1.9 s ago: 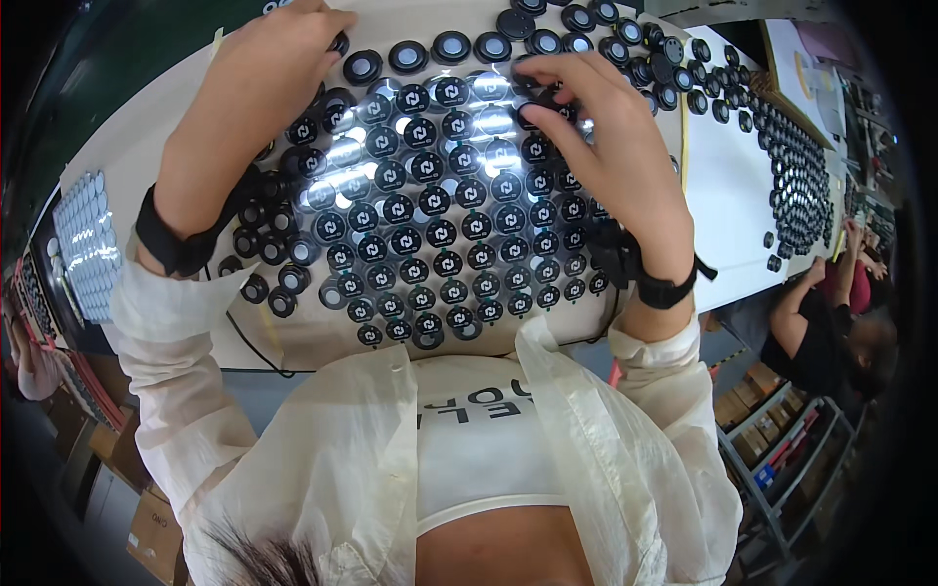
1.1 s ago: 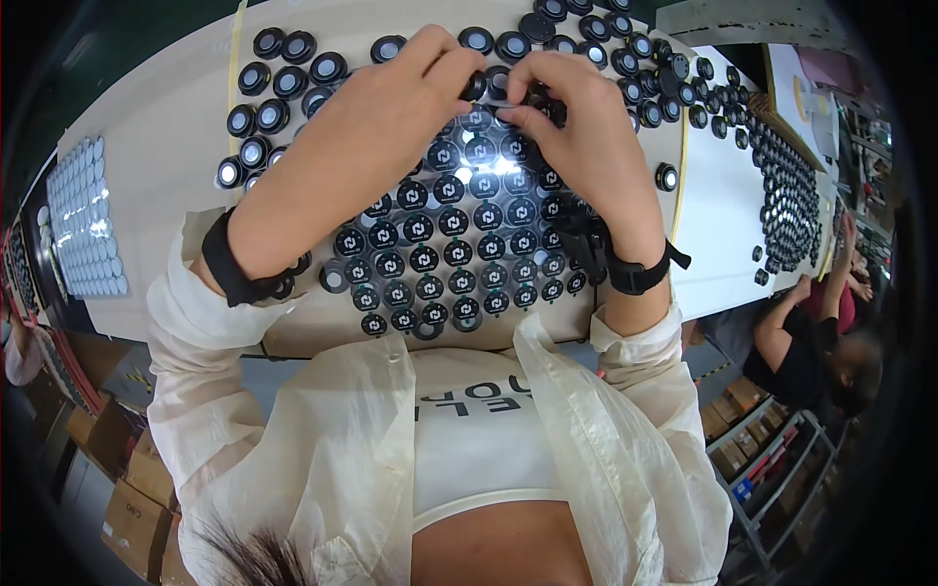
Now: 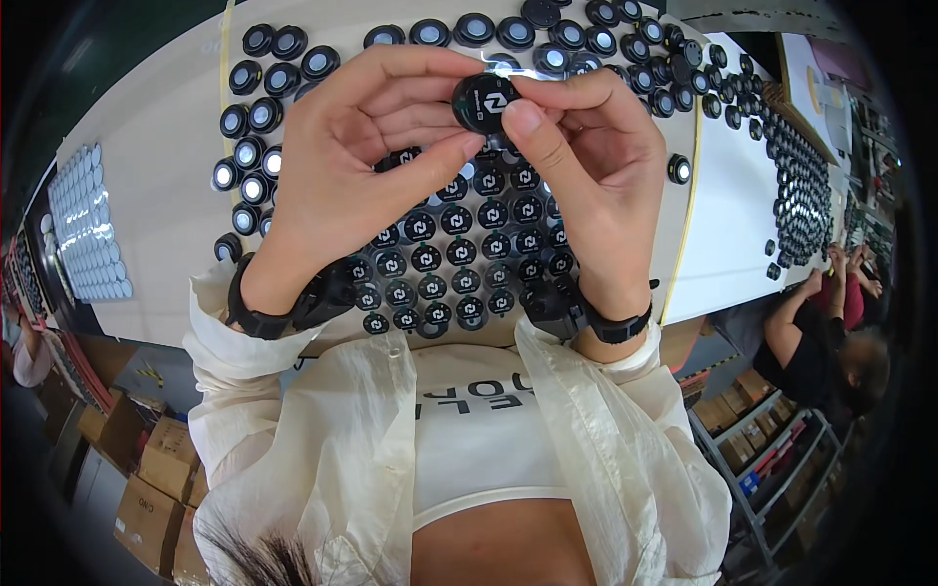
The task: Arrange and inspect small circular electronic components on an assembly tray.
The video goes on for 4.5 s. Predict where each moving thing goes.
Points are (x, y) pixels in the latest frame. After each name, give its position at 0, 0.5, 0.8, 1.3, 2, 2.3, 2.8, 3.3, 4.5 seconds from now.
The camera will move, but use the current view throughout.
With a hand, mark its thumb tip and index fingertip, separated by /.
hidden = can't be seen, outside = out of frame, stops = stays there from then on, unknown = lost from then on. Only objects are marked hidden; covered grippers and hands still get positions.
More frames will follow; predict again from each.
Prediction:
clear sheet of round black stickers: (451, 224) (451, 224) (451, 224) (451, 224) (442, 208) (444, 207) (438, 201) (437, 216) (446, 224)
round black component: hidden hidden hidden hidden hidden hidden outside (433, 119) (478, 109)
round black logo sticker: hidden hidden hidden hidden hidden (476, 79) (470, 107) hidden (486, 111)
left hand: (462, 147)/(467, 61) (466, 145)/(470, 62) (463, 144)/(471, 60) (454, 130)/(470, 59) (411, 17)/outside (383, 52)/(414, 7) (380, 35)/outside (420, 143)/(440, 90) (458, 150)/(474, 71)
right hand: (503, 115)/(512, 93) (511, 108)/(517, 88) (510, 111)/(514, 92) (495, 119)/(501, 88) (484, 83)/(493, 61) (483, 81)/(491, 62) (487, 108)/(494, 91) (479, 134)/(489, 122) (504, 126)/(506, 98)

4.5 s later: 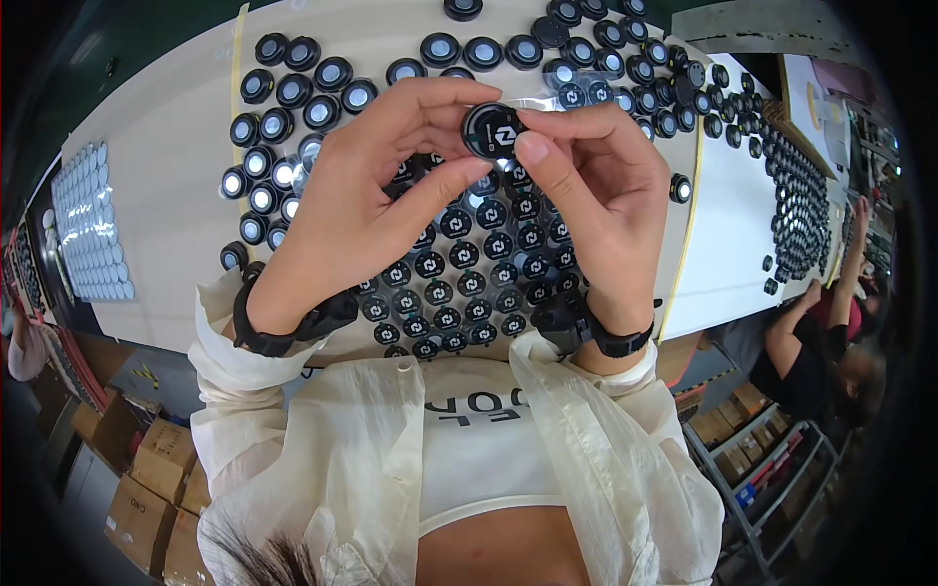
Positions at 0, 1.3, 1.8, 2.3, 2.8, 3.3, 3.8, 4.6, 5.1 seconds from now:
round black component: (491, 130) (493, 131) (474, 108) hidden hidden hidden hidden hidden hidden
round black component: (463, 6) (463, 6) (463, 6) (463, 6) (420, 16) (368, 165) (432, 142) (438, 135) (448, 130)
round black logo sticker: (500, 133) (498, 131) (480, 108) hidden hidden hidden hidden hidden hidden
round black logo sticker: hidden hidden hidden hidden (433, 126) (437, 148) (477, 142) (457, 132) (460, 127)
left hand: (470, 170)/(488, 92) (456, 162)/(482, 93) (452, 134)/(472, 71) outside (403, 47)/(442, 8) (361, 178)/(389, 127) (422, 182)/(442, 91) (430, 166)/(441, 87) (433, 158)/(447, 89)
right hand: (517, 149)/(519, 121) (512, 145)/(515, 123) (497, 141)/(496, 97) (503, 140)/(498, 106) (444, 124)/(448, 106) (459, 136)/(460, 121) (492, 158)/(488, 111) (473, 146)/(475, 113) (474, 142)/(479, 122)

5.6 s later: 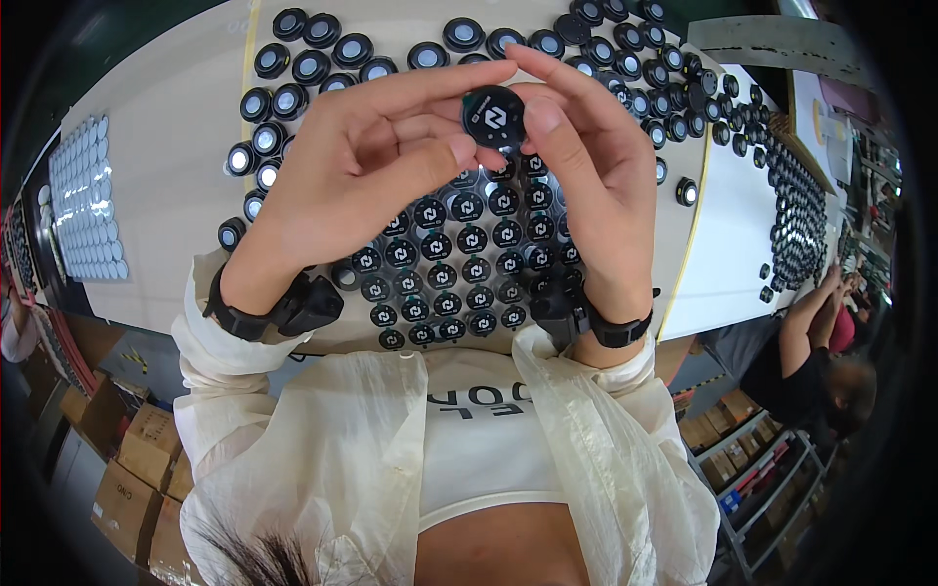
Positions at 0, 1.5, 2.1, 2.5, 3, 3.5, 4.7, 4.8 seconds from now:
round black component: (290, 23) (361, 145) (358, 147) (382, 142) (414, 134) (416, 137) (403, 105) (394, 93)
round black logo sticker: hidden (414, 106) (420, 149) (429, 162) (434, 144) (427, 138) (415, 103) (406, 90)
left hand: (463, 149)/(493, 80) (342, 166)/(363, 109) (337, 175)/(346, 113) (376, 192)/(393, 94) (391, 170)/(413, 92) unknown
right hand: (512, 120)/(517, 54) (420, 111)/(426, 91) (440, 152)/(449, 130) (454, 168)/(462, 136) (456, 151)/(445, 107) (451, 144)/(442, 111) (430, 144)/(434, 89) (428, 148)/(429, 83)

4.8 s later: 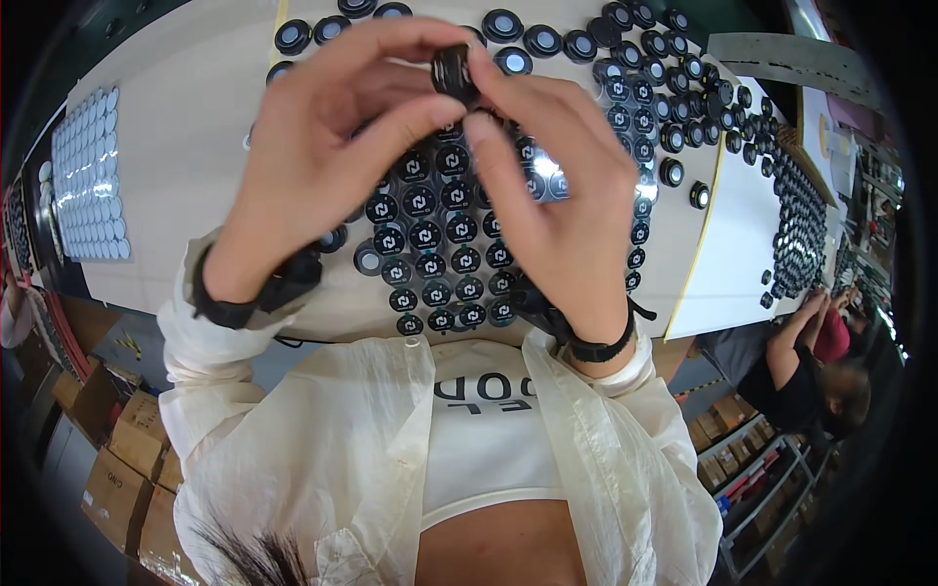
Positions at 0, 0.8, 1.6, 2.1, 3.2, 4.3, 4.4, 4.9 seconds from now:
round black component: (292, 37) (292, 37) (295, 34) (296, 32) (460, 107) (461, 102) (461, 103) hidden
round black logo sticker: hidden (412, 95) (439, 148) (420, 153) (477, 111) (470, 104) (470, 104) hidden
left hand: (436, 108)/(448, 31) (351, 121)/(384, 78) (316, 97)/(345, 38) (300, 33)/(312, 3) (440, 147)/(448, 64) (439, 143)/(456, 60) (438, 141)/(455, 64) (393, 10)/outside
right hand: (482, 131)/(491, 68) (423, 91)/(428, 71) (463, 151)/(472, 133) (440, 162)/(451, 150) (491, 131)/(496, 93) (474, 123)/(484, 88) (477, 121)/(483, 91) (453, 128)/(457, 45)

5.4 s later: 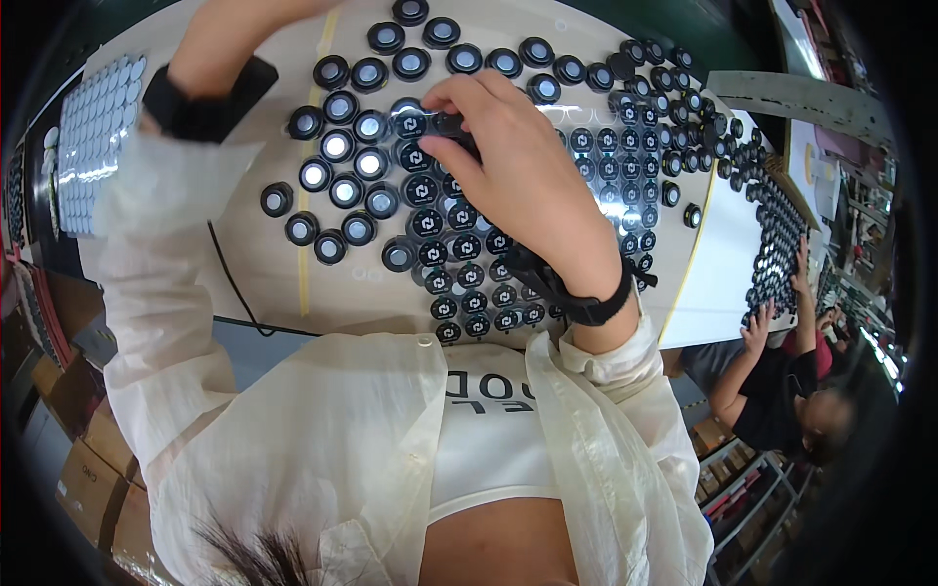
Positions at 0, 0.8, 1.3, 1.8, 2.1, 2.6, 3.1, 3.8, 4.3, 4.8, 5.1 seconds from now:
clear sheet of round black stickers: (516, 217) (504, 218) (508, 220) (508, 220) (508, 220) (508, 220) (508, 220) (508, 220) (508, 220) (518, 220) (503, 234)
round black component: (331, 70) (331, 70) (319, 75) (398, 100) (485, 130) (496, 124) (496, 125) (483, 110) hidden hidden hidden
round black component: (410, 9) (410, 9) (410, 9) (410, 9) (410, 9) (410, 9) (410, 9) (410, 9) (410, 9) (402, 5) (503, 48)
round black logo sticker: (415, 125) (399, 118) (435, 178) (491, 137) (509, 139) (509, 128) (503, 128) (488, 112) hidden hidden hidden
left hand: outside (347, 167)/(382, 106) (330, 81)/(318, 47) (388, 141)/(405, 61) (460, 178)/(472, 81) (472, 162)/(477, 77) (470, 157)/(475, 83) (465, 140)/(475, 76) outside (409, 9)/outside (473, 67)/(485, 21)
right hand: (436, 141)/(441, 105) (418, 114)/(424, 113) (454, 189)/(466, 175) (503, 155)/(512, 112) (523, 150)/(533, 107) (527, 144)/(535, 103) (520, 144)/(531, 104) (504, 137)/(513, 108) (522, 186)/(528, 125) (553, 224)/(564, 156) (525, 252)/(549, 170)

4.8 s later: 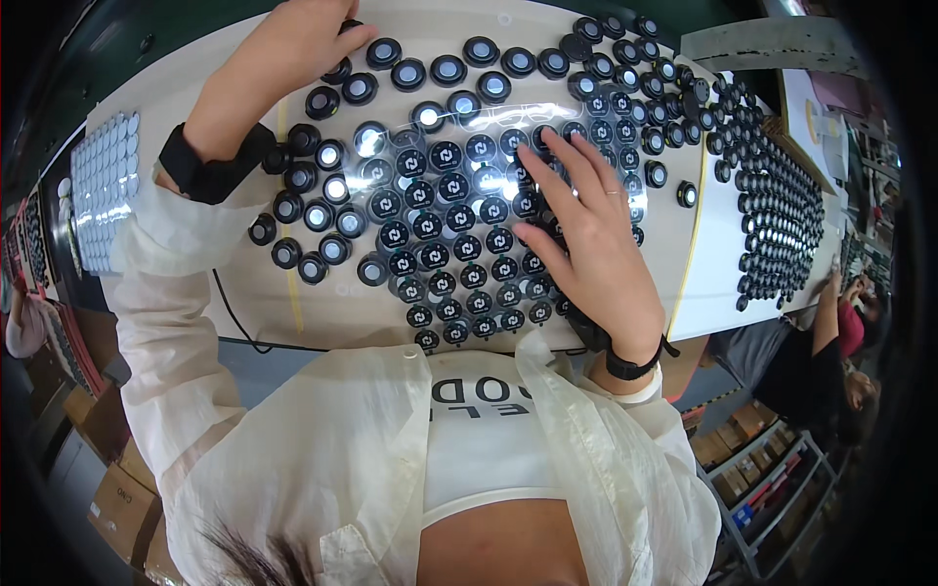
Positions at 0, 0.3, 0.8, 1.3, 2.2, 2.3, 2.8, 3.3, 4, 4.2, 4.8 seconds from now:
clear sheet of round black stickers: (491, 223) (480, 238) (490, 244) (489, 242) (502, 236) stops
round black component: (352, 32) (425, 58) hidden hidden (567, 150) (564, 150) (524, 130) (551, 137) (560, 143) (560, 144) (555, 134)
round black logo sticker: hidden hidden (573, 137) (576, 141) (577, 165) (573, 161) (571, 149) (566, 143) (559, 147) (554, 146) (545, 134)
left hand: (370, 31)/(344, 12) (424, 80)/(430, 33) (525, 200)/(553, 162) (527, 209)/(551, 169) (528, 188)/(549, 113) (526, 190)/(546, 114) (517, 168)/(536, 103) (522, 172)/(542, 106) (529, 177)/(534, 110) (527, 177)/(531, 115) (527, 164)/(531, 106)
right hand: (529, 224)/(529, 153) (506, 254)/(517, 169) (592, 132)/(590, 111) (593, 141)/(590, 125) (587, 173)/(595, 148) (596, 168)/(599, 137) (581, 158)/(581, 127) (575, 156)/(578, 125) (569, 158)/(572, 135) (564, 158)/(570, 129) (550, 150)/(560, 127)

